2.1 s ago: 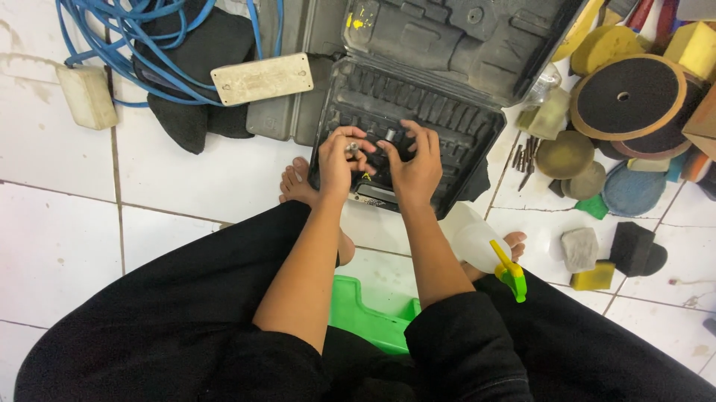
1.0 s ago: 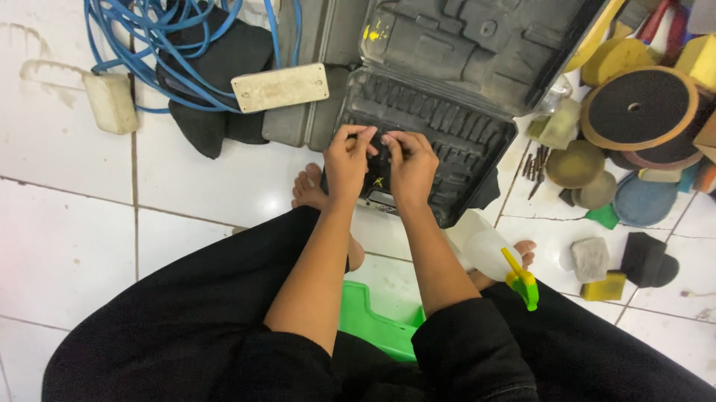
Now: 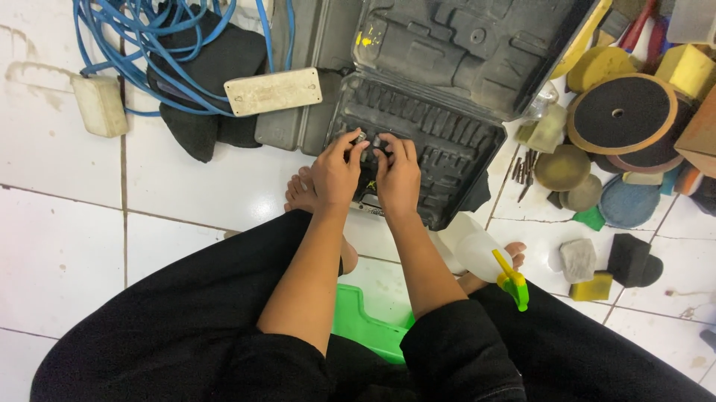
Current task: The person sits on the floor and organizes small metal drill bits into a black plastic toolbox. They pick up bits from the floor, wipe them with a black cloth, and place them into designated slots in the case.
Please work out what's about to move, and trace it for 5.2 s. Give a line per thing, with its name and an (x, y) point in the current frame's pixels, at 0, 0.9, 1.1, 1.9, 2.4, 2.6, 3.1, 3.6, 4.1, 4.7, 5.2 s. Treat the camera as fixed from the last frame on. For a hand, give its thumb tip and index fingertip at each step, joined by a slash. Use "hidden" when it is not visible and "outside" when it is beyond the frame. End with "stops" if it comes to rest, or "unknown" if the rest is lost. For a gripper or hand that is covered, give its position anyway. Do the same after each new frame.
small silver metal socket: (360, 138) hidden hidden (338, 131) (356, 141) (356, 140) (389, 147) (397, 151) (395, 146) hidden hidden
small silver metal socket: (380, 142) (379, 143) (381, 141) (389, 145) (394, 147) (394, 147) (398, 150) (411, 164) (400, 155) (377, 143) (375, 151)
left hand: (362, 140)/(358, 132) (363, 129)/(350, 109) (367, 144)/(367, 132) (325, 128)/(332, 132) (348, 134)/(352, 142) (349, 135)/(353, 143) (390, 138)/(388, 147) (403, 146)/(393, 147) (354, 117)/(353, 108) (351, 131)/(350, 128) (343, 140)/(347, 136)
right hand: (380, 151)/(383, 139) (380, 149)/(384, 139) (380, 149)/(387, 145) (382, 154)/(387, 152) (422, 153)/(408, 150) (385, 156)/(399, 144) (393, 155)/(402, 154) (409, 166)/(413, 168) (400, 159)/(405, 161) (376, 143)/(384, 143) (375, 151)/(382, 152)

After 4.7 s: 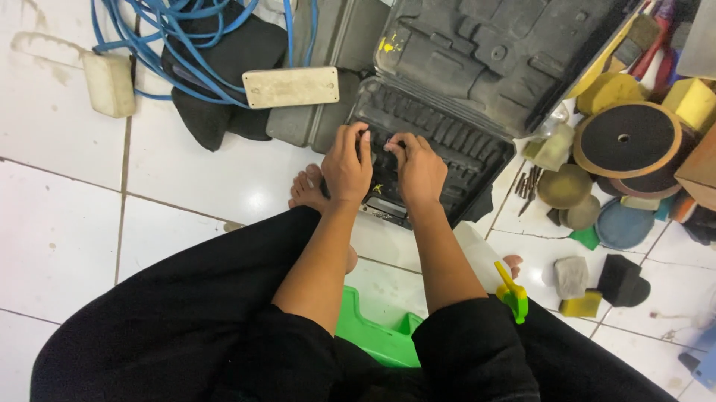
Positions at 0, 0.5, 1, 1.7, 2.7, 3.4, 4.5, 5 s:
small silver metal socket: (388, 146) (386, 153) (357, 141) hidden (370, 145) stops
left hand: (366, 132)/(365, 129) (357, 141)/(361, 137) (331, 146)/(336, 136) (355, 143)/(340, 137) (344, 134)/(342, 137) (345, 133)/(342, 137) (342, 136)/(342, 135) (356, 133)/(340, 138)
right hand: (388, 146)/(395, 146) (386, 154)/(393, 155) (360, 136)/(365, 138) (358, 136)/(366, 129) (383, 145)/(379, 134) (379, 150)/(366, 131) (377, 158)/(384, 142) (369, 153)/(375, 143)

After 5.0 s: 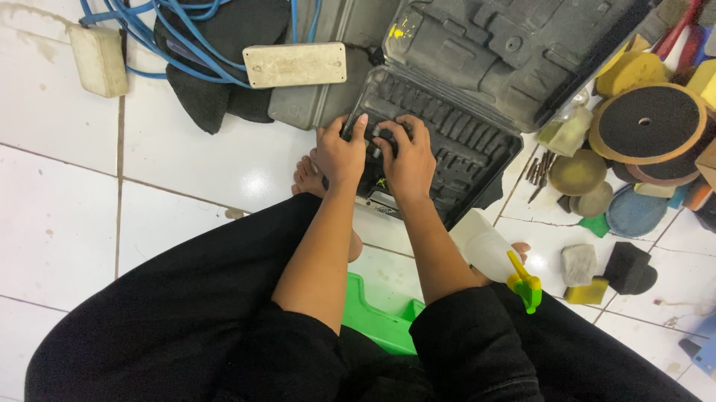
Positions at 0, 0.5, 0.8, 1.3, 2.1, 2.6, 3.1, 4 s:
small silver metal socket: hidden hidden hidden hidden hidden (406, 145) (398, 141) (392, 139)
left hand: (363, 116)/(346, 121) (360, 113)/(347, 112) (362, 115)/(349, 112) (357, 138)/(366, 116) (350, 126)/(358, 119) (371, 134)/(371, 134) (379, 142)/(379, 122) (347, 105)/(340, 109)
right hand: (377, 138)/(384, 127) (378, 139)/(386, 131) (380, 138)/(388, 132) (375, 143)/(387, 131) (373, 140)/(388, 126) (406, 151)/(417, 146) (398, 147)/(408, 140) (390, 145)/(404, 137)

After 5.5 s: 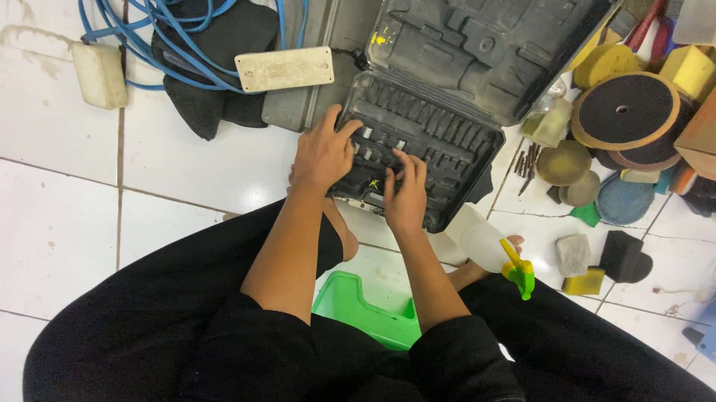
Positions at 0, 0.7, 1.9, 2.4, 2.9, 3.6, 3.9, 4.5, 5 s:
small silver metal socket: (367, 132) (367, 132) hidden hidden (379, 140) stops
pale green sponge block: (552, 123) (552, 123) (552, 123) (552, 123) (552, 123) (552, 123) (552, 123) (551, 107) (563, 111)
olive round polishing pad: (564, 162) (564, 162) (564, 162) (564, 162) (564, 162) (564, 162) (564, 162) (584, 164) (576, 179)
left hand: (347, 138)/(357, 125) (352, 130)/(349, 113) (375, 139)/(373, 131) (373, 143)/(374, 141) (383, 132)/(374, 128) (500, 177)/(486, 179) (530, 184)/(529, 181) (517, 121)/(563, 110) (540, 112)/(572, 104)
right hand: (392, 172)/(396, 152) (399, 167)/(415, 136) (397, 167)/(412, 135) (398, 167)/(412, 135) (397, 167)/(411, 136) (526, 207)/(522, 170) (601, 229)/(595, 204) (612, 188)/(608, 165) (578, 203)/(589, 180)

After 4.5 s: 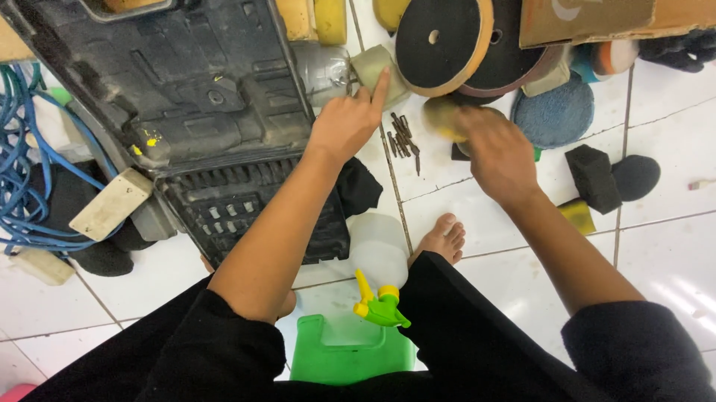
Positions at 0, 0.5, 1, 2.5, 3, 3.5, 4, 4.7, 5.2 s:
slim silver metal socket: hidden (374, 107) (374, 107) (265, 246) (235, 228) (234, 232) (234, 230) (231, 226) (238, 229)
pale green sponge block: (378, 74) (378, 80) (376, 146) (362, 161) stops
olive round polishing pad: (446, 117) (456, 133) stops
left hand: (353, 111)/(388, 72) (350, 99)/(381, 68) (358, 165)/(358, 152) (187, 269)/(178, 257) (205, 241)/(200, 231) (220, 232)/(189, 234) (220, 241)/(215, 229) (180, 229)/(175, 236) (177, 224)/(178, 228)
right hand: (480, 138)/(457, 115) (459, 168)/(452, 139) (392, 124)/(373, 93) (267, 265)/(260, 244) (227, 240)/(234, 227) (234, 239)/(228, 231) (236, 237)/(227, 229) (235, 233)/(222, 224) (237, 236)/(229, 226)

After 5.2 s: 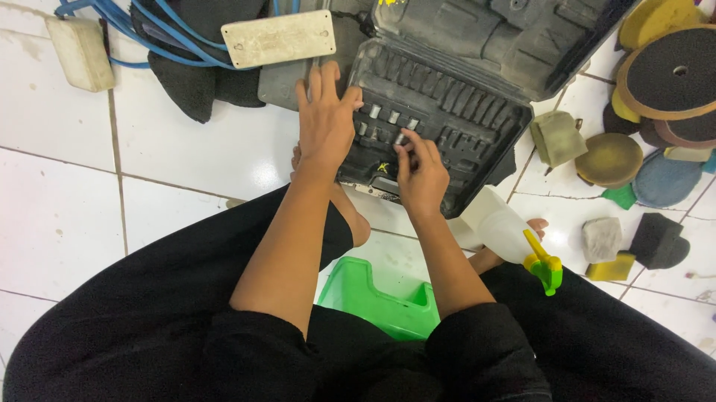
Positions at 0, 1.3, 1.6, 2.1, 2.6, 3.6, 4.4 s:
slim silver metal socket: (401, 138) (418, 149) (406, 147) (379, 135) (379, 134) (393, 137) (398, 143)
left hand: (344, 100)/(351, 104) (411, 137)/(401, 123) (352, 122)/(333, 111) (353, 126)/(336, 113) (348, 134)/(351, 112) (354, 131)/(346, 118) (375, 143)/(375, 124)
right hand: (401, 145)/(402, 131) (417, 156)/(423, 142) (407, 153)/(410, 141) (380, 142)/(379, 126) (380, 144)/(382, 128) (391, 146)/(400, 136) (396, 152)/(404, 142)

